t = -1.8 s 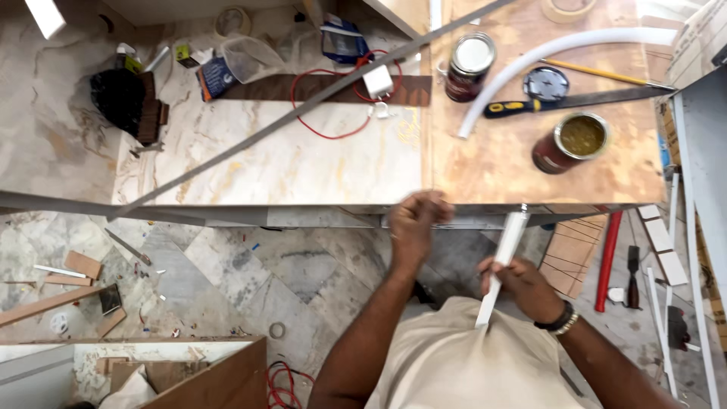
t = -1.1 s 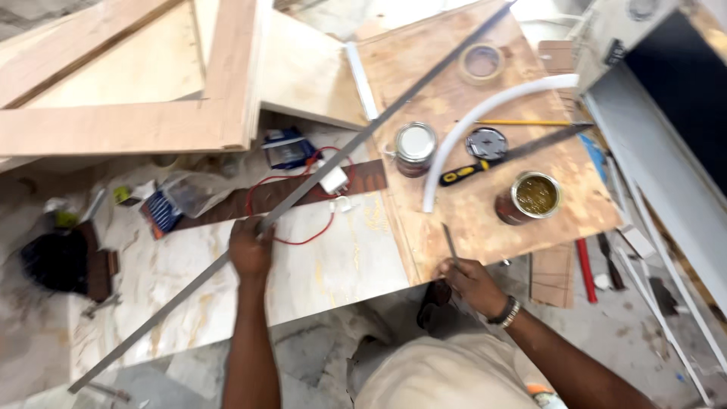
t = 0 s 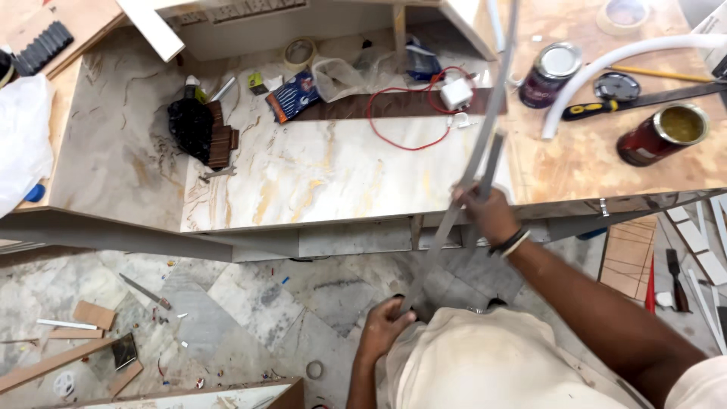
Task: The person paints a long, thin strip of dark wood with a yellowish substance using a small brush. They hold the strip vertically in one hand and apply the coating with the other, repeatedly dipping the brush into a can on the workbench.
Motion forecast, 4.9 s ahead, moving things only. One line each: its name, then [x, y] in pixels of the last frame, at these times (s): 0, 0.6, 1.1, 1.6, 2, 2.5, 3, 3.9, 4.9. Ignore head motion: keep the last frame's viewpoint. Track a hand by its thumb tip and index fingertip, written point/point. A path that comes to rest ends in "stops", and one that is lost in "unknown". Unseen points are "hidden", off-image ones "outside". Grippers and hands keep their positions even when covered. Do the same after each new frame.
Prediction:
long dark grey strip: [479, 148] [478, 193] [602, 206] [618, 252] [540, 234] [608, 173] [604, 148] [637, 149] [647, 135]
short white and grey applicator strip: [488, 182] [504, 183] [620, 176] [640, 209] [577, 276] outside outside outside [706, 165]
left hand: [411, 313]/[407, 307] [405, 377]/[400, 387] [507, 301]/[510, 308] [550, 276]/[553, 283] [504, 241]/[511, 250] [561, 183]/[562, 182] [561, 176]/[568, 176] [588, 181]/[589, 183] [599, 169]/[601, 171]
right hand: [457, 193]/[455, 191] [471, 203]/[474, 206] [585, 177]/[578, 181] [606, 215]/[609, 224] [601, 292]/[582, 266] outside [726, 153]/[710, 137] [723, 145]/[714, 139] [715, 171]/[692, 166]

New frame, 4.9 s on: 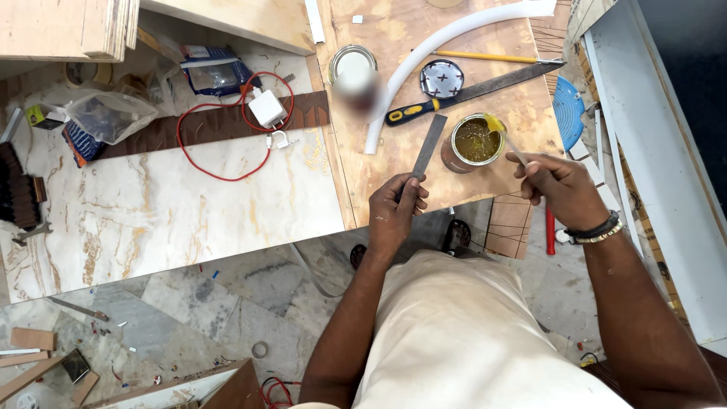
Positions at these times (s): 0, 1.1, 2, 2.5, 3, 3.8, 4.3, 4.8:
long dark grey strip: [420, 166] [463, 149] [471, 145] [467, 142] [465, 138] [470, 149] [460, 148] [463, 146]
short white and grey applicator strip: [523, 159] [507, 134] [502, 172] [534, 118] [547, 105] [510, 164] [523, 177] [550, 170]
left hand: [415, 180]/[423, 177] [455, 167]/[465, 168] [461, 162]/[471, 161] [455, 166]/[466, 165] [451, 167]/[461, 167] stops
right hand: [528, 167]/[513, 159] [499, 148]/[507, 120] [514, 180]/[501, 181] [542, 134]/[534, 110] [549, 125]/[552, 100] [514, 179]/[510, 158] [525, 190]/[524, 167] [560, 182]/[550, 165]

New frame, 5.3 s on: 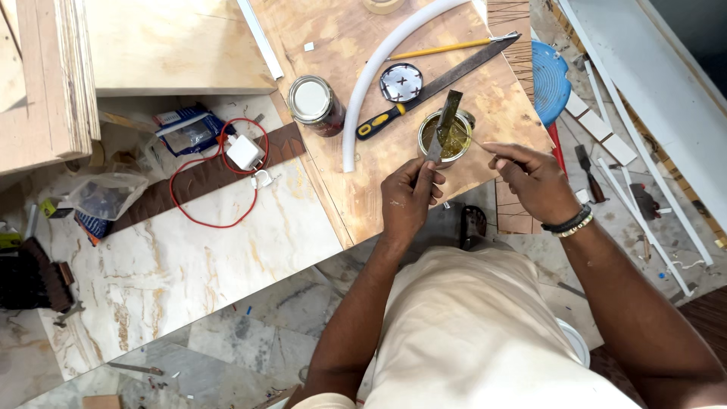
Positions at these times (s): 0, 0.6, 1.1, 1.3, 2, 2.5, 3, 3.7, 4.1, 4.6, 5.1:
long dark grey strip: [438, 139] [429, 138] [435, 139] [435, 139] [431, 137] [431, 140] [438, 147] [437, 124] [438, 142] [440, 126] [440, 151]
short white and grey applicator strip: [494, 152] [553, 165] [494, 128] [482, 127] [494, 140] [481, 118] [468, 135] [473, 127] [462, 142] [487, 118] [460, 143]
left hand: [431, 164]/[443, 163] [423, 162]/[433, 160] [429, 165]/[436, 162] [429, 165]/[436, 162] [425, 164]/[433, 162] [426, 166]/[434, 164] [431, 171]/[442, 162] [428, 157]/[428, 147] [437, 163]/[438, 144] [434, 156]/[432, 145] [442, 163]/[443, 143]
right hand: [500, 166]/[487, 147] [529, 165]/[515, 149] [500, 139]/[492, 119] [487, 137]/[478, 118] [497, 156]/[497, 133] [488, 135]/[483, 113] [470, 149]/[470, 128] [479, 137]/[472, 119] [464, 154]/[467, 136] [494, 139]/[492, 114] [463, 158]/[463, 136]

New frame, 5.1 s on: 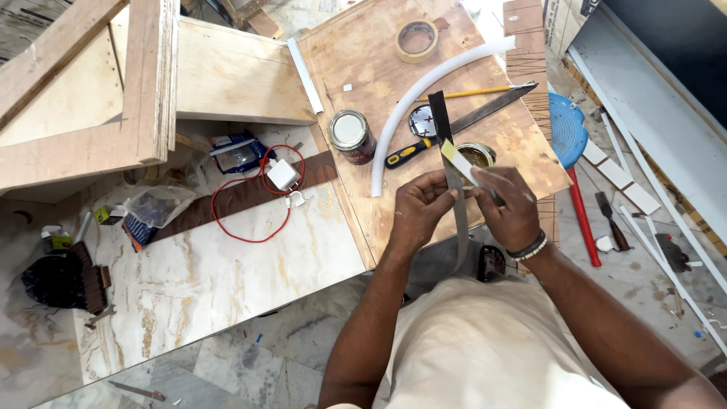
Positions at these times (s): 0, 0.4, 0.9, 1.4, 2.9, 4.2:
long dark grey strip: [454, 182] [451, 174] [455, 152] [450, 163] [454, 159] [463, 146]
short white and grey applicator strip: [473, 175] [474, 184] [489, 168] [469, 165] [496, 136] [491, 87]
left hand: [456, 192]/[457, 175] [446, 179]/[444, 169] [456, 207]/[462, 198] [451, 209]/[460, 204] [451, 202]/[459, 200] [454, 203]/[457, 190]
right hand: [476, 188]/[475, 169] [472, 200]/[476, 179] [463, 179]/[470, 166] [470, 178]/[471, 147] [505, 150]/[499, 129] [492, 111]/[484, 101]

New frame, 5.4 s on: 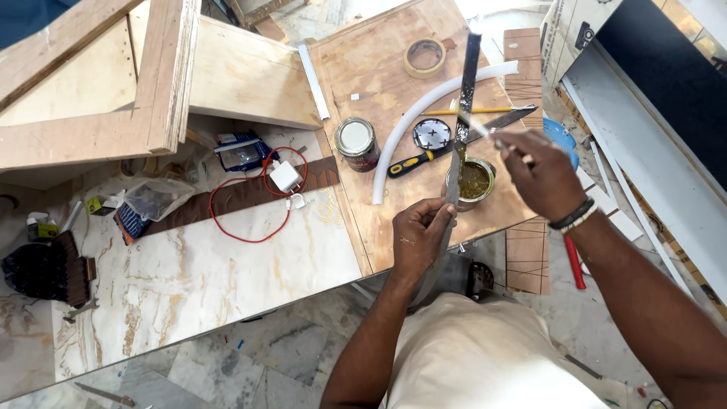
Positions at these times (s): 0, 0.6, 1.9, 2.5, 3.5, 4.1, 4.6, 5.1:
long dark grey strip: [457, 168] [456, 161] [460, 152] [447, 146] [444, 142] [462, 137] [438, 135] [442, 144]
short white and grey applicator strip: [500, 142] [488, 220] [499, 127] [473, 211] [464, 191] [469, 208] [484, 169] [465, 157]
left hand: [452, 208]/[452, 202] [449, 205]/[450, 194] [454, 202]/[453, 195] [443, 199]/[447, 180] [448, 201]/[448, 180] [447, 193]/[446, 183] [432, 200]/[434, 195] [433, 206]/[434, 198]
right hand: [506, 152]/[494, 135] [500, 233]/[492, 214] [509, 142]/[500, 124] [481, 224]/[475, 204] [470, 207]/[468, 188] [458, 217]/[469, 200] [479, 188]/[477, 161] [472, 166]/[463, 151]

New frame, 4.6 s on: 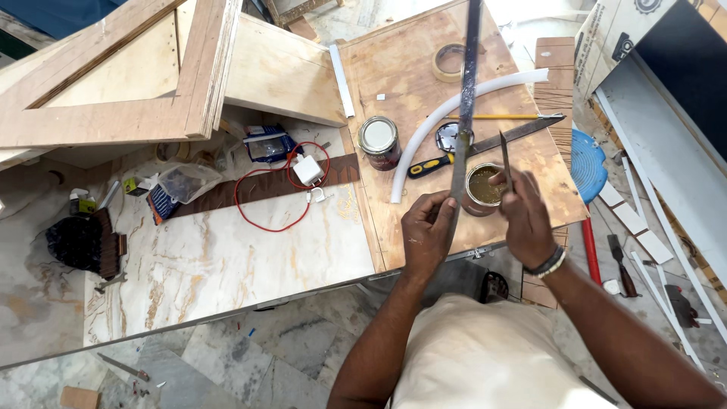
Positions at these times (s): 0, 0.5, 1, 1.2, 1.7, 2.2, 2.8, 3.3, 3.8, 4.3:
long dark grey strip: [463, 136] [467, 146] [451, 141] [462, 114] [454, 105] [462, 88] [462, 77] [422, 99] [386, 75] [394, 89]
short white and grey applicator strip: [508, 173] [489, 160] [489, 220] [494, 150] [465, 190] [480, 197] [484, 182] [447, 175] [468, 199] [453, 185]
left hand: [453, 200]/[455, 196] [453, 207]/[455, 199] [439, 201]/[441, 194] [443, 203]/[443, 196] [438, 200]/[439, 194] [447, 196]/[450, 192] [448, 210]/[447, 207] [426, 211]/[426, 208] [402, 209]/[402, 205] [408, 212]/[408, 209]
right hand: [501, 191]/[502, 164] [496, 169]/[487, 153] [498, 233]/[494, 213] [499, 172]/[495, 150] [470, 207]/[467, 184] [460, 217]/[472, 194] [455, 197]/[470, 185] [447, 190]/[446, 166] [472, 214]/[472, 187] [459, 202]/[458, 179]

